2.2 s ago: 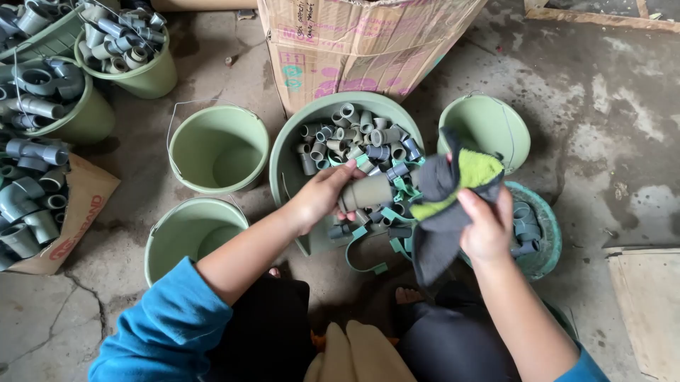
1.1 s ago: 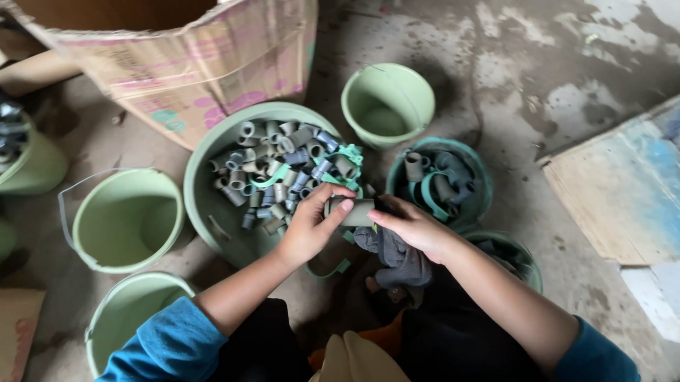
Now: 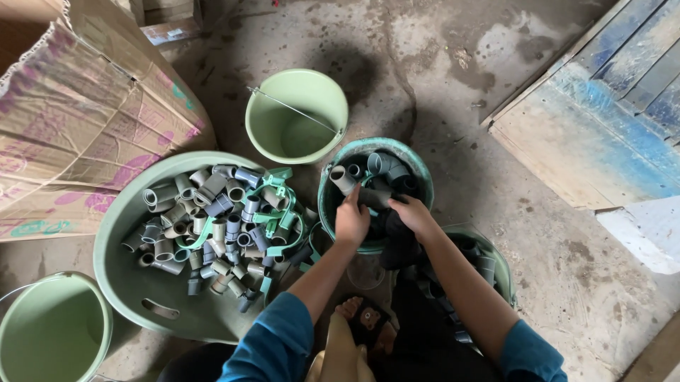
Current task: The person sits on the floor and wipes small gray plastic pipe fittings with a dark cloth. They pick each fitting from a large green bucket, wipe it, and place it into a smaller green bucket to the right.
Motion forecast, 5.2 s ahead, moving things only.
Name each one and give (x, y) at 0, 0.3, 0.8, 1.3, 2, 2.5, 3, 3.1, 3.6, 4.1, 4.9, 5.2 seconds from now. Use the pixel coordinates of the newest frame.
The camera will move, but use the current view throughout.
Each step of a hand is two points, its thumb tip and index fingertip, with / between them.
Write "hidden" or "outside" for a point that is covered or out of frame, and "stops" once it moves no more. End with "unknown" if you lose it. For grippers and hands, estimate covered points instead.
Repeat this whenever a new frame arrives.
dark gray and lime green cloth: (398, 239) (388, 242) (386, 239) (290, 259) (128, 315) (148, 307) (148, 330) (149, 334) (155, 344) (190, 272) (184, 293) (187, 271)
gray plastic pipe fitting: (374, 198) (353, 206) hidden hidden (343, 210) stops
left hand: (361, 207)/(359, 184) (338, 206)/(345, 185) (340, 227)/(343, 195) (277, 283)/(262, 244) (123, 340)/(115, 326) (120, 303)/(117, 287) (128, 329)/(124, 290) (141, 354)/(153, 304) (154, 350)/(154, 301) (193, 315)/(191, 281) (133, 278)/(113, 271) (199, 305)/(132, 258)
right hand: (382, 199)/(394, 200) (362, 221)/(373, 218) (361, 223)/(371, 216) (263, 249)/(269, 224) (125, 305)/(121, 287) (196, 280)/(189, 272) (162, 314)/(144, 280) (150, 330)/(130, 294) (179, 247)/(175, 227) (188, 227)/(184, 239) (169, 271)/(183, 253) (192, 231)/(194, 234)

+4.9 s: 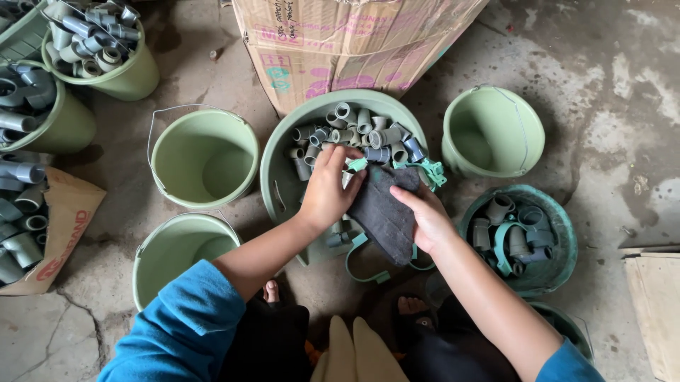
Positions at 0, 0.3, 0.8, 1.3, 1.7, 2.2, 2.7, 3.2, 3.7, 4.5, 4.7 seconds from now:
dark gray and lime green cloth: (385, 210) (396, 195) (427, 189) (431, 215) (427, 217) (420, 218) (424, 219) (374, 269) (379, 278) (365, 217) (363, 244)
gray plastic pipe fitting: (386, 136) (386, 136) (386, 136) (386, 136) (386, 136) (385, 143) (365, 189) hidden hidden hidden hidden
left hand: (362, 171)/(358, 157) (405, 229)/(382, 158) (450, 214)/(420, 170) (380, 157)/(377, 131) (377, 154)/(377, 134) (381, 153)/(377, 134) (354, 195)/(352, 169) (365, 239)/(355, 226) (376, 287)/(369, 256) (371, 213)/(377, 232) (370, 221)/(374, 239)
right hand: (389, 186)/(393, 179) (417, 169)/(402, 170) (453, 161)/(411, 154) (441, 168)/(421, 175) (440, 168)/(413, 180) (444, 169)/(418, 197) (431, 196)/(423, 200) (362, 271)/(390, 205) (356, 312)/(368, 258) (375, 240)/(352, 220) (357, 272)/(352, 233)

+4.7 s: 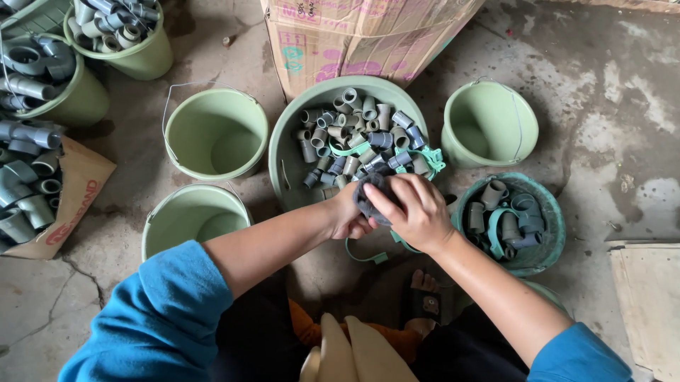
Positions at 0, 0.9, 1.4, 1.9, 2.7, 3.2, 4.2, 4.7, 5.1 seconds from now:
dark gray and lime green cloth: (374, 196) (428, 255) (418, 208) (425, 208) (438, 202) (445, 194) (404, 207) (412, 204) (385, 237)
gray plastic pipe fitting: hidden (385, 217) (379, 218) (390, 179) (404, 180) (406, 179) (396, 194) (392, 201) (357, 239)
left hand: (377, 190)/(380, 206) (359, 220)/(379, 189) (379, 185)/(384, 209) (370, 159)/(368, 163) (393, 196)/(400, 165) (404, 209)/(406, 162) (384, 203)/(385, 188) (382, 203)/(376, 187) (349, 264)/(358, 250)
right hand: (367, 223)/(364, 185) (405, 261)/(394, 228) (393, 225)/(412, 193) (406, 196)/(410, 182) (418, 184)/(430, 178) (419, 190)/(434, 167) (379, 226)/(400, 180) (388, 218)/(401, 180) (377, 239)/(372, 218)

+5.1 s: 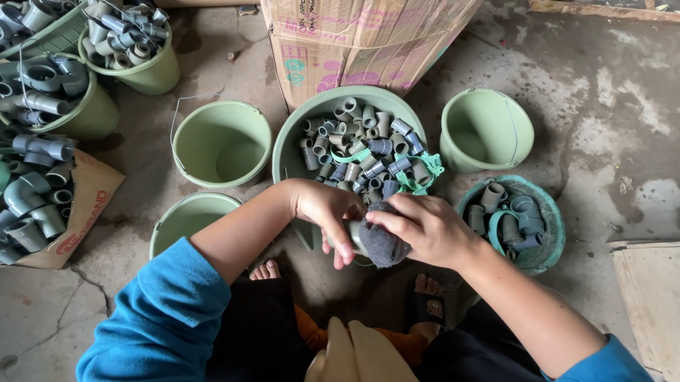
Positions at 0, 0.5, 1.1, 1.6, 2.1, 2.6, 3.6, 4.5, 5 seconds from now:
dark gray and lime green cloth: (384, 233) (409, 212) (419, 213) (421, 206) (427, 184) (424, 227) (573, 254) (540, 239) (412, 185)
gray plastic pipe fitting: (357, 236) (364, 198) (377, 212) (384, 200) (375, 172) (396, 221) (511, 231) stops
left hand: (350, 259)/(358, 247) (357, 225)/(372, 206) (386, 223)/(379, 229) (395, 216)/(378, 220) (371, 196)/(360, 157) (403, 242)/(394, 202) (506, 224)/(518, 224) (453, 218)/(477, 217) (320, 211)/(329, 190)
right hand: (376, 236)/(371, 214) (408, 235)/(404, 194) (399, 220)/(407, 216) (410, 203)/(411, 199) (431, 166)/(428, 165) (437, 181)/(421, 193) (595, 221)/(575, 232) (556, 209)/(545, 215) (412, 173)/(412, 172)

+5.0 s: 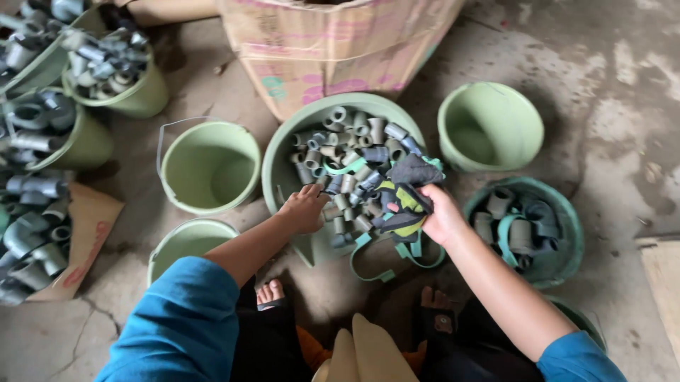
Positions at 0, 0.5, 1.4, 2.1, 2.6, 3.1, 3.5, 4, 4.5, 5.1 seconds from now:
dark gray and lime green cloth: (406, 199) (358, 214) (387, 201) (376, 257) (396, 229) (364, 240) (382, 312) (369, 233) (361, 235) (402, 295)
gray threaded elbow fitting: hidden hidden (320, 162) (341, 230) (341, 212) (340, 226) (344, 272) hidden hidden (358, 286)
left hand: (319, 222)/(326, 199) (317, 187)/(312, 166) (318, 174)/(312, 155) (348, 238)/(339, 211) (339, 237)/(333, 185) (352, 245)/(346, 207) (331, 313)/(336, 257) (360, 217)/(346, 228) (351, 208)/(346, 222) (328, 290)/(350, 253)
right hand: (405, 186)/(405, 185) (363, 210)/(362, 208) (388, 195)/(384, 193) (381, 239)/(371, 236) (407, 210)/(397, 206) (355, 288)/(371, 189) (356, 326)/(340, 275) (355, 257)/(377, 228) (346, 250)/(365, 225) (383, 277)/(346, 289)

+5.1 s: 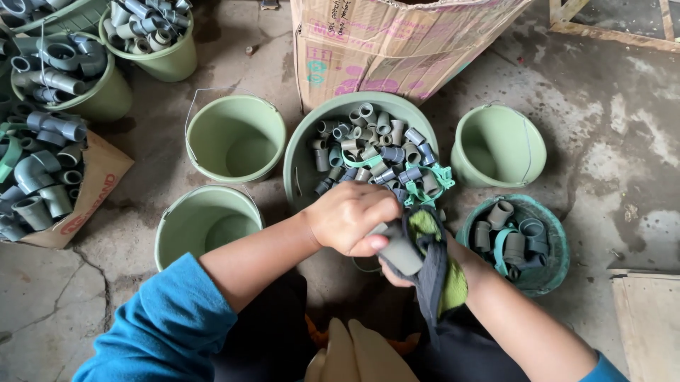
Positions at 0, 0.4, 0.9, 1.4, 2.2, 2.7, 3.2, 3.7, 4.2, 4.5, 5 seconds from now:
dark gray and lime green cloth: (433, 265) (404, 221) (460, 207) (433, 224) (442, 224) (445, 224) (429, 221) (419, 249) (449, 191) (416, 215) (414, 238)
gray threaded elbow fitting: (397, 250) (389, 207) (386, 192) (407, 198) (401, 212) (404, 211) (393, 206) (397, 206) (376, 178) (381, 191) (390, 213)
left hand: (380, 245)/(394, 220) (381, 198)/(382, 183) (367, 154)/(388, 190) (400, 201)/(386, 182) (388, 183)/(396, 218) (391, 188)/(395, 226) (381, 177)/(369, 224) (400, 231)/(407, 184) (396, 202)/(383, 142) (397, 235)/(395, 202) (409, 219)/(389, 201)
right hand: (418, 246)/(379, 256) (411, 222)/(388, 214) (469, 191)/(465, 179) (410, 220)/(421, 198) (412, 226)/(432, 218) (413, 222)/(437, 214) (408, 213)/(421, 209) (414, 213)/(414, 199) (471, 173)/(443, 173) (400, 217)/(413, 182) (417, 201)/(418, 194)

